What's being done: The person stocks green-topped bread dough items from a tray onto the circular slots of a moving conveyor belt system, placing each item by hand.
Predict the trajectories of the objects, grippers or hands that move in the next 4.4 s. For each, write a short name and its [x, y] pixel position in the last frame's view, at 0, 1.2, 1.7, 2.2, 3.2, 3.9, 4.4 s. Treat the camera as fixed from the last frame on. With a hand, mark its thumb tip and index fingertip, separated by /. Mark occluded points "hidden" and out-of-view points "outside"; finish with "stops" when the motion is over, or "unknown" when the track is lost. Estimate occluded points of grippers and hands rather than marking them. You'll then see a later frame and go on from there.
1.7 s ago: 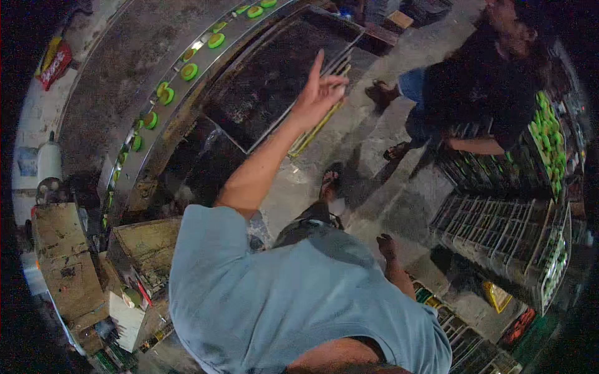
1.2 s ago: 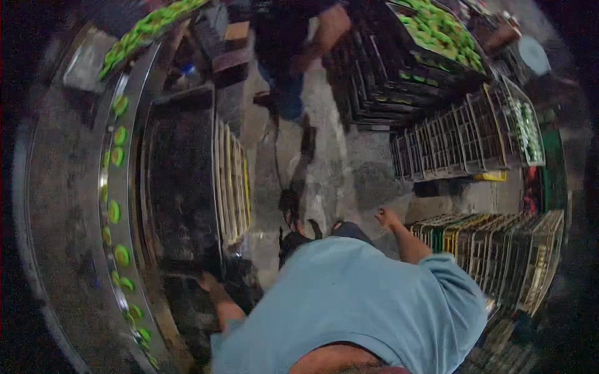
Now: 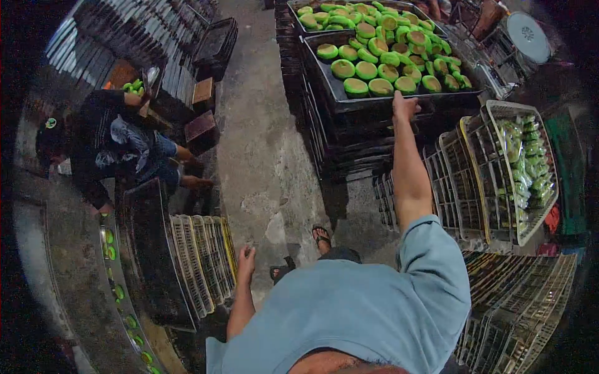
dark metal tray of green buns: [393, 67] [362, 96] [362, 93] [340, 117] [170, 309] [173, 296] [165, 294]
left hand: [254, 248]/[248, 245] [297, 128]/[292, 131] [294, 123]/[299, 123] [271, 166]/[264, 161] [207, 363]/[202, 359] [196, 355]/[201, 352] outside
right hand: [396, 91]/[413, 99] [424, 121]/[419, 121] [425, 119]/[420, 121] [424, 140]/[418, 141] [193, 273]/[199, 268] [201, 254]/[208, 246] [261, 302]/[269, 297]

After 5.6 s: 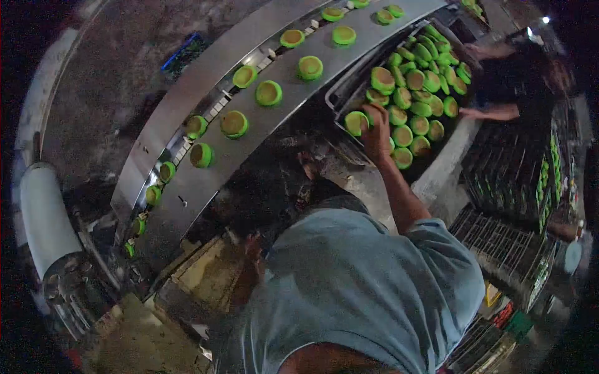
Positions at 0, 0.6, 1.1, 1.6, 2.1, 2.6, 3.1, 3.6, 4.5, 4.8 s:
round green bun with brown top: hidden hidden hidden hidden hidden hidden [167, 162] [167, 162] [175, 150] [177, 149]
round green bun with brown top: hidden hidden hidden hidden hidden hidden [195, 119] [195, 119] [214, 100] [213, 100]
left hand: [256, 238]/[256, 238] [250, 174]/[248, 171] [250, 126]/[251, 118] [301, 128]/[305, 120] [366, 172]/[365, 164] [296, 205]/[292, 207] [288, 188]/[282, 186] [201, 176]/[197, 176] [180, 153]/[169, 147] [169, 159]/[157, 153]
right hand: [364, 118]/[367, 106] [311, 81]/[310, 65] [316, 118]/[321, 99] [352, 203]/[359, 194] [397, 212]/[401, 207] [406, 208]/[409, 202] [400, 138]/[404, 126] [250, 115]/[239, 105] [213, 106]/[212, 87] [216, 105]/[214, 88]

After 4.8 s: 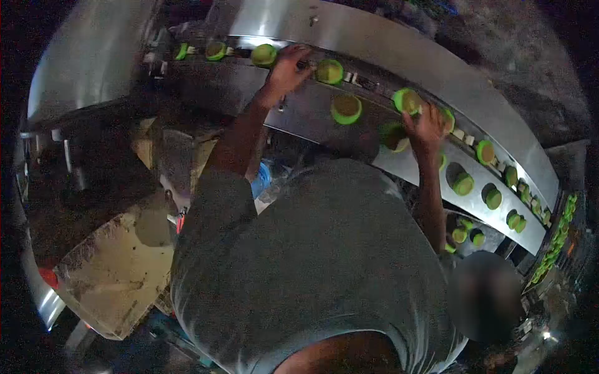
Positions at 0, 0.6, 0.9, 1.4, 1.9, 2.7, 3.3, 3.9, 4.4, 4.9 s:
round green bun with brown top: [406, 101] [406, 100] [406, 100] [443, 121] [480, 149] hidden hidden hidden hidden hidden
left hand: [312, 71]/[310, 50] [242, 39]/[226, 35] [239, 47]/[227, 43] [390, 90]/[386, 68] [408, 114]/[409, 83] [374, 113]/[373, 90] [332, 105]/[328, 82] [296, 129]/[292, 115] [390, 115]/[388, 101] [429, 120]/[430, 94]
right hand: [403, 114]/[421, 101] [399, 125]/[405, 110] [415, 132]/[422, 122] [439, 128]/[455, 113] [480, 155]/[491, 148] [520, 185]/[526, 179] [525, 191]/[531, 191] [525, 202]/[528, 201] [512, 192]/[518, 190] [458, 140]/[468, 132]

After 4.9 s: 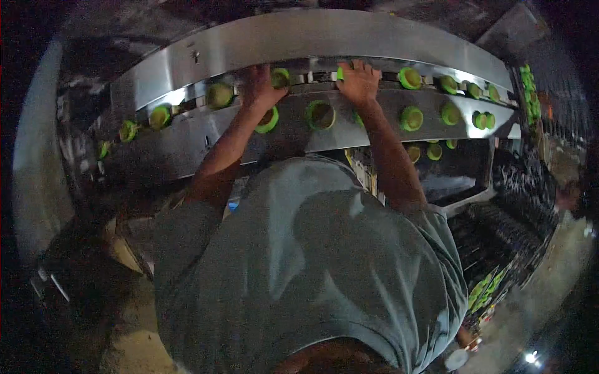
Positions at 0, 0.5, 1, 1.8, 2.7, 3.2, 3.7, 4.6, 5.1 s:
left hand: [285, 88]/[268, 63] [302, 87]/[287, 60] [297, 90]/[275, 74] [296, 93]/[277, 77] [256, 133]/[239, 129] [247, 133]/[233, 128] [245, 124]/[231, 123] [239, 125]/[229, 121] [245, 127]/[225, 126]
right hand: [336, 81]/[343, 65] [396, 82]/[405, 69] [414, 83]/[419, 69] [462, 83]/[471, 79] [447, 97]/[453, 91] [420, 102]/[424, 91] [398, 140]/[403, 127] [406, 78]/[415, 63] [399, 128]/[401, 116]

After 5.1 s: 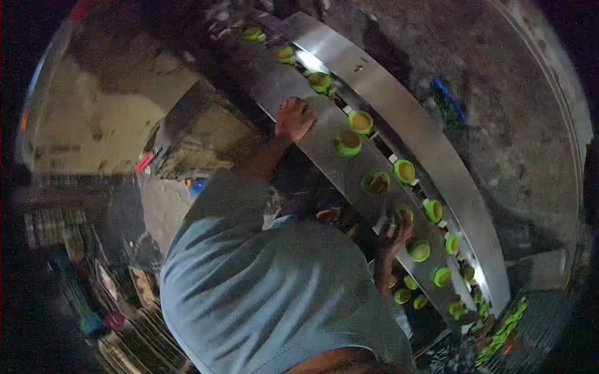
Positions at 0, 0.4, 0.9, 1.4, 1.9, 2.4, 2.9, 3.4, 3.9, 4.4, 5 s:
left hand: [313, 116]/[305, 102] [272, 192]/[262, 175] [216, 273]/[213, 272] [142, 184]/[136, 177] [155, 146]/[153, 140] [264, 211]/[262, 198] [330, 175]/[331, 159] [366, 135]/[371, 108] [363, 123]/[364, 102] [328, 121]/[332, 109] [333, 125]/[344, 118]
right hand: [391, 222]/[401, 213] [328, 239]/[333, 227] [290, 271]/[295, 263] [285, 262]/[291, 252] [308, 269]/[315, 260] [345, 241]/[349, 235] [396, 170]/[408, 162] [400, 207]/[411, 199] [424, 211]/[437, 203] [450, 240]/[461, 239] [397, 294]/[398, 302]

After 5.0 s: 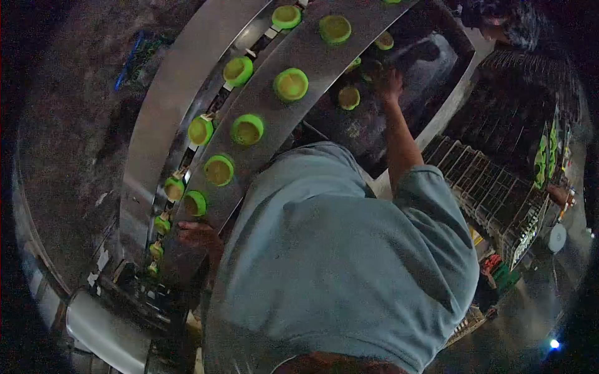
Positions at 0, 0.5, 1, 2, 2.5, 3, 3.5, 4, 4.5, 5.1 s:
round green bun with brown top: [349, 97] [352, 85] [363, 86] [315, 62] stops
round green bun with brown top: [373, 71] [372, 69] [373, 70] [362, 18] stops
round green bun with brown top: [353, 65] [353, 65] [353, 65] [353, 65] [388, 43] [405, 55] [399, 3] [204, 38] stops
round green bun with brown top: [384, 40] [384, 40] [384, 40] [384, 40] [395, 39] [412, 51] outside [389, 8] stops
right hand: [372, 74]/[385, 68] [352, 91]/[356, 75] [356, 93]/[363, 72] [382, 60]/[397, 53] [394, 42]/[389, 43] [404, 48]/[411, 49] [395, 3]/[395, 2] [206, 31]/[206, 14] [361, 132]/[369, 118] [357, 150]/[369, 138]

